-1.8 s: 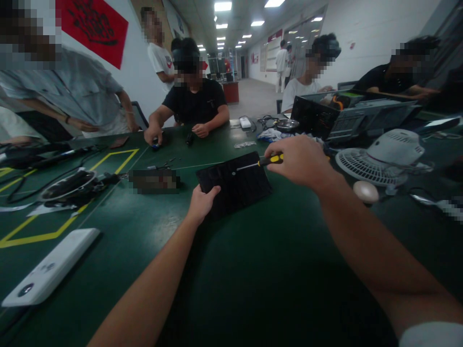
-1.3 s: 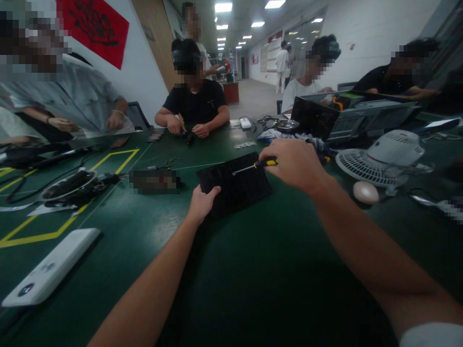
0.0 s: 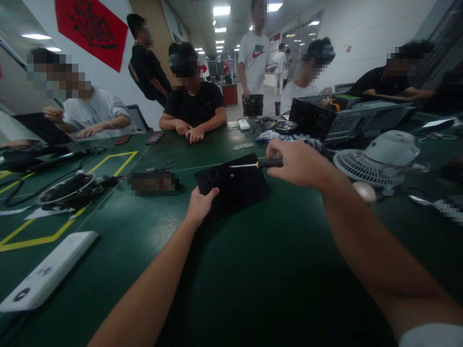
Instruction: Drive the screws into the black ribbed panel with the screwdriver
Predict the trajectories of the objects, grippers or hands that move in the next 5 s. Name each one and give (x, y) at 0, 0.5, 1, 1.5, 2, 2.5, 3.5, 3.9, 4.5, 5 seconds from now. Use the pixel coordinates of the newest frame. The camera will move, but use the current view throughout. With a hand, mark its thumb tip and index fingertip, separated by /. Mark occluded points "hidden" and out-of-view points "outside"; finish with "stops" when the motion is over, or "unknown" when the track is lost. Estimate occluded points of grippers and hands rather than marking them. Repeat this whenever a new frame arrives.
right hand: (271, 169)/(268, 161) (269, 168)/(263, 163) (268, 167)/(262, 163) (262, 169)/(268, 169) (271, 167)/(269, 160) (268, 168)/(262, 162) (268, 170)/(264, 166) (266, 171)/(265, 167) (260, 170)/(266, 172) (267, 167)/(262, 161)

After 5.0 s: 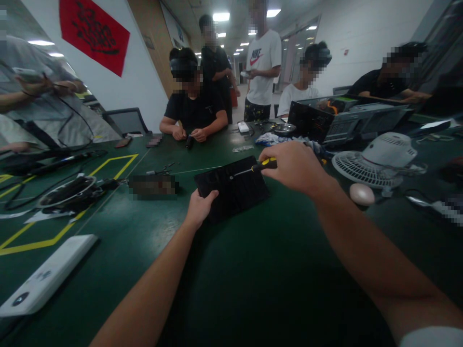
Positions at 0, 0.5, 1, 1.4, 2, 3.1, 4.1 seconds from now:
black ribbed panel: (232, 189) (232, 189) (233, 188) (232, 189) (231, 189) (229, 187) (291, 162)
yellow and black screwdriver: (260, 167) (259, 168) (259, 172) (260, 176) (263, 161) (309, 163) (332, 168)
left hand: (219, 191)/(212, 189) (219, 191)/(212, 188) (219, 191)/(213, 188) (219, 191)/(213, 188) (219, 190)/(213, 187) (216, 188)/(212, 185) (270, 192)/(260, 183)
right hand: (265, 169)/(260, 163) (262, 171)/(257, 166) (262, 173)/(260, 170) (260, 176)/(265, 177) (264, 159)/(264, 165) (306, 172)/(307, 163) (287, 182)/(289, 171)

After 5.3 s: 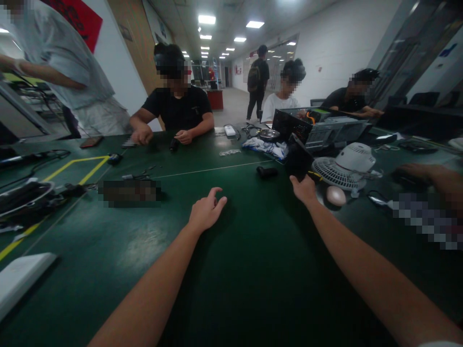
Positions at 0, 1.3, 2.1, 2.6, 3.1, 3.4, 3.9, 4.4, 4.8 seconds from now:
black ribbed panel: (298, 160) hidden (227, 190) (212, 202) (213, 204) (212, 205) (215, 207) (232, 202) (248, 229)
left hand: (224, 198)/(222, 191) (227, 198)/(222, 191) (218, 195)/(214, 187) (199, 208)/(193, 202) (200, 210)/(195, 204) (200, 211)/(195, 205) (200, 212)/(196, 206) (215, 219)/(214, 209) (210, 234)/(235, 219)

